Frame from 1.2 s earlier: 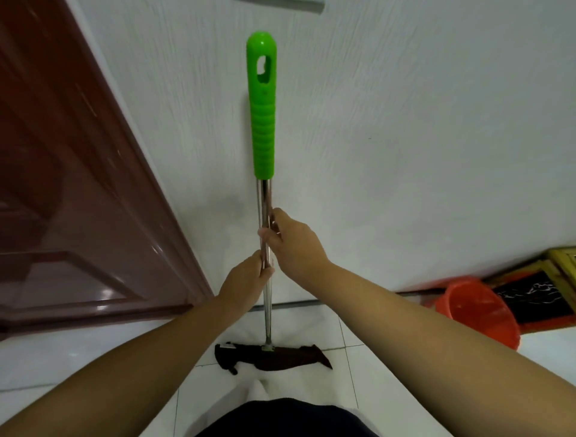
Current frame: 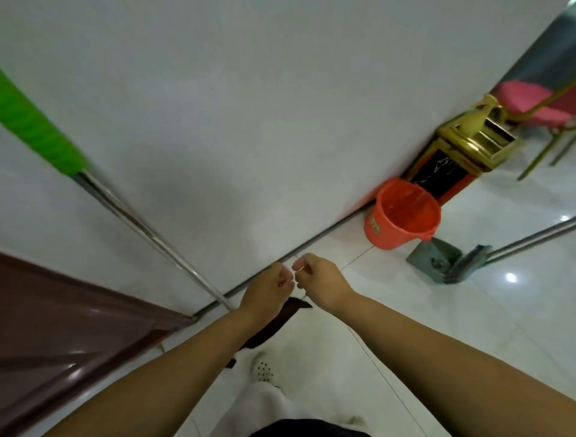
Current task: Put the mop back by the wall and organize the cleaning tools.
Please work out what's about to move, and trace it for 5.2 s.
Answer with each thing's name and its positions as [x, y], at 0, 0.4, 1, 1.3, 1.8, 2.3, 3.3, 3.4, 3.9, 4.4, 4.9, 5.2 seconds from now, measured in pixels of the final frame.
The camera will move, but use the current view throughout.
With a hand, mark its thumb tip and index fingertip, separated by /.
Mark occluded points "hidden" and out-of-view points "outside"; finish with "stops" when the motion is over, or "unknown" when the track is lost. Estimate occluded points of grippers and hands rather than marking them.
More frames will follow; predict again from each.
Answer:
gray-green broom and dustpan set: [508, 250] [508, 250] [508, 250] [508, 250] [508, 250] [521, 225] [505, 227] [502, 229] [452, 233] [393, 233] [374, 207] [371, 200]
left hand: [290, 281]/[291, 284] [444, 329]/[449, 334] outside outside outside outside outside outside outside [536, 157]/[535, 148] [492, 123]/[482, 120] [479, 116]/[469, 115]
right hand: [300, 271]/[292, 271] [470, 338]/[458, 335] outside outside outside outside outside outside [572, 220]/[568, 217] [501, 206]/[495, 204] [469, 158]/[457, 155] [461, 145]/[451, 146]

